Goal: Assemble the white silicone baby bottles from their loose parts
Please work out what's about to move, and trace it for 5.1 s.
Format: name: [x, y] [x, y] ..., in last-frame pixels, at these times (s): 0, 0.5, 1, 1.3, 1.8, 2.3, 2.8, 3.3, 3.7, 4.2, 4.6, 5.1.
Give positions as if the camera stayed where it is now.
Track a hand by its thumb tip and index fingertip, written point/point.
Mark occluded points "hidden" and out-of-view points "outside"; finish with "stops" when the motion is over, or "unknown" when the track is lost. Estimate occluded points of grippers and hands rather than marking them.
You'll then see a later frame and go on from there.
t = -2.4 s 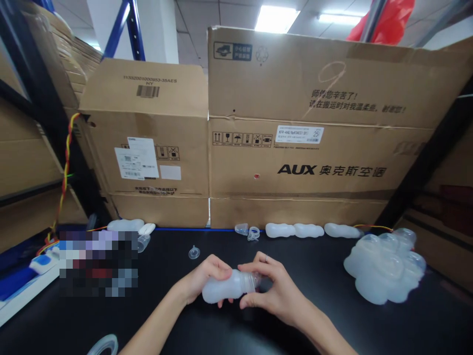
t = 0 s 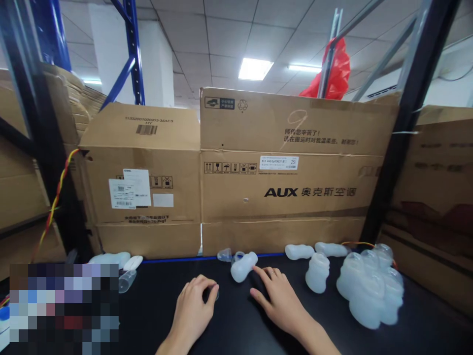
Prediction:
white silicone baby bottle: [244, 266] [251, 273] [262, 282] [272, 271] [273, 266] [273, 266] [273, 266] [273, 266] [275, 266] [242, 287] [238, 297] [226, 288]
clear silicone nipple: [215, 294] [216, 295] [217, 296] [220, 299] [215, 292] [224, 305] [229, 308] [231, 301] [275, 248] [243, 267] [239, 277] [245, 271]
clear screw collar ring: [241, 260] [241, 260] [241, 260] [241, 260] [239, 255] [241, 271] [229, 308] [231, 302] [275, 250] [244, 271] [239, 279] [241, 273]

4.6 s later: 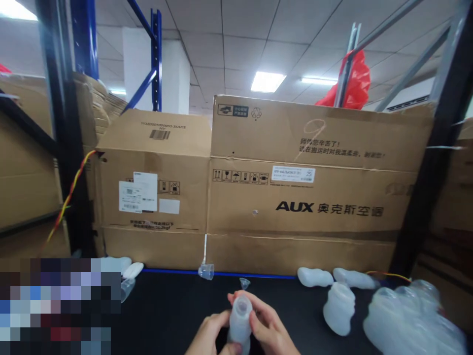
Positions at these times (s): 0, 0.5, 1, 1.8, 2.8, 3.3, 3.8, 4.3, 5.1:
white silicone baby bottle: [239, 328] [226, 315] [218, 316] [241, 311] [248, 322] [300, 294] stops
clear silicone nipple: [242, 304] [248, 295] [244, 280] hidden [263, 296] [304, 273] stops
clear screw collar ring: [242, 308] [244, 298] [237, 289] hidden [259, 302] [303, 279] stops
clear silicone nipple: [245, 283] [245, 283] [245, 283] [245, 283] [245, 283] [245, 283] [245, 283] [233, 310] [227, 334]
clear screw collar ring: hidden hidden hidden outside outside outside outside outside [226, 335]
left hand: [234, 349]/[234, 312] [227, 316]/[232, 308] [218, 291]/[224, 314] [240, 347]/[224, 279] outside/[244, 313] [197, 306]/[193, 286] [170, 323]/[161, 297] outside [226, 349]/[230, 325]
right hand: [248, 318]/[232, 295] [244, 313]/[241, 293] [262, 302]/[263, 315] [254, 294]/[263, 339] [250, 304]/[256, 289] [290, 279]/[311, 261] [246, 305]/[242, 274] [238, 315]/[234, 306] [235, 331]/[228, 318]

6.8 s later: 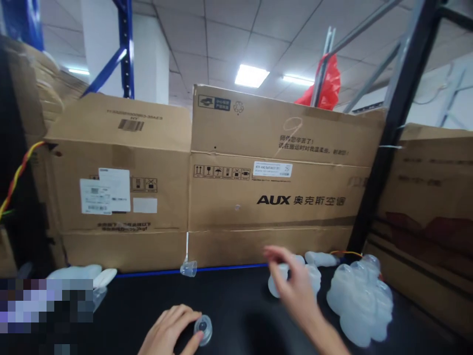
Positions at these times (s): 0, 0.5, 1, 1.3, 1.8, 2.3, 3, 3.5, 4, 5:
white silicone baby bottle: [320, 259] [277, 264] [238, 268] [218, 270] [223, 277] [193, 332] [194, 335] [190, 331] [193, 326] [193, 338]
clear silicone nipple: [202, 326] [203, 325] [204, 323] [202, 324] [187, 296] [190, 309] [195, 303] [189, 298] [195, 300] [165, 295]
clear screw collar ring: [202, 330] [202, 328] [202, 326] [200, 326] [186, 302] [189, 318] [195, 316] [190, 309] [194, 310] [162, 302]

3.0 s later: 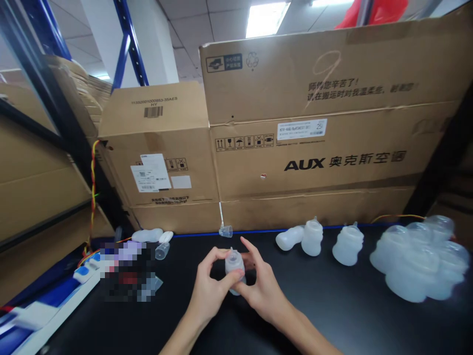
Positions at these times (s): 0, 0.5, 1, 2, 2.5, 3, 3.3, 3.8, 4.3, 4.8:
white silicone baby bottle: [236, 275] [232, 273] [234, 269] [236, 277] [236, 277] [236, 277] [236, 277] [236, 277] [236, 277] [248, 268]
clear silicone nipple: [233, 254] [228, 251] [232, 252] [209, 250] [210, 252] [210, 252] [210, 252] [210, 252] [210, 252] [216, 248]
clear screw collar ring: [234, 262] [230, 258] [233, 259] [208, 254] [211, 256] [211, 256] [211, 256] [211, 256] [211, 256] [216, 250]
clear dome bottle cap: [226, 231] [226, 231] [226, 231] [226, 231] [225, 234] [349, 201] [350, 220] [342, 229] [351, 232] [351, 232]
clear dome bottle cap: [162, 250] [162, 250] [162, 250] [162, 250] [166, 246] [295, 206] [314, 216] [320, 227] stops
left hand: [240, 269]/[230, 265] [238, 263]/[226, 262] [237, 265]/[229, 262] [210, 254]/[207, 249] [166, 249]/[164, 240] [302, 210]/[291, 202] [320, 222]/[312, 214] [326, 235]/[318, 224] [318, 290]/[294, 239] [221, 250]/[218, 247]
right hand: [233, 282]/[239, 240] [234, 278]/[237, 244] [231, 277]/[234, 245] [244, 286]/[241, 251] [228, 243]/[223, 229] [354, 208]/[348, 191] [358, 231]/[350, 216] [340, 229]/[339, 218] [301, 251]/[280, 226] [239, 283]/[241, 259]

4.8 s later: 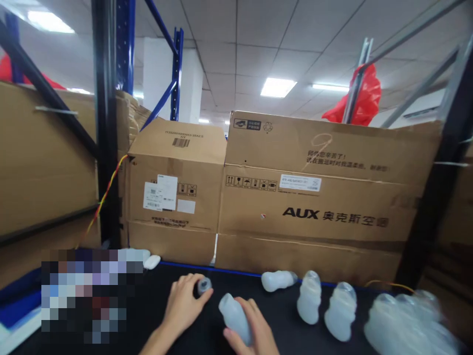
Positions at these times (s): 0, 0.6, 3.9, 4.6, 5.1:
white silicone baby bottle: [235, 318] [236, 320] [232, 332] stops
clear silicone nipple: [204, 284] [216, 294] [223, 289] [236, 285] [233, 287]
clear screw collar ring: [204, 287] [221, 302] [226, 301] [235, 297] [233, 299]
clear dome bottle cap: [109, 323] [109, 323] [109, 323] [109, 323] [158, 334]
left hand: [211, 288]/[207, 284] [224, 309]/[225, 298] [217, 312]/[215, 281] [177, 283]/[175, 289] [172, 290]/[177, 289]
right hand: [223, 335]/[228, 304] [226, 336]/[230, 300] [234, 315]/[220, 331] [231, 319]/[231, 312] [228, 323]/[229, 312]

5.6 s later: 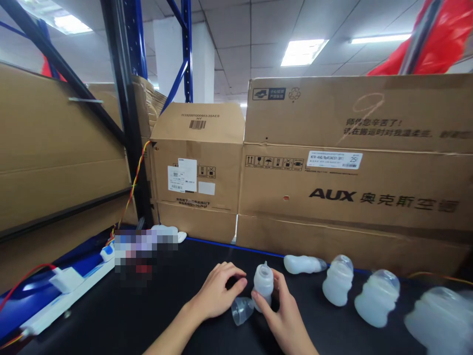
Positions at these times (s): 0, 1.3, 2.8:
clear screw collar ring: [264, 274] [243, 275] [260, 274]
clear dome bottle cap: [242, 310] [249, 260] [277, 267]
left hand: [245, 280]/[248, 281] [248, 274]/[242, 265] [258, 308]/[261, 276]
right hand: [256, 292]/[260, 273] [250, 312]/[253, 279] [262, 297]/[264, 266]

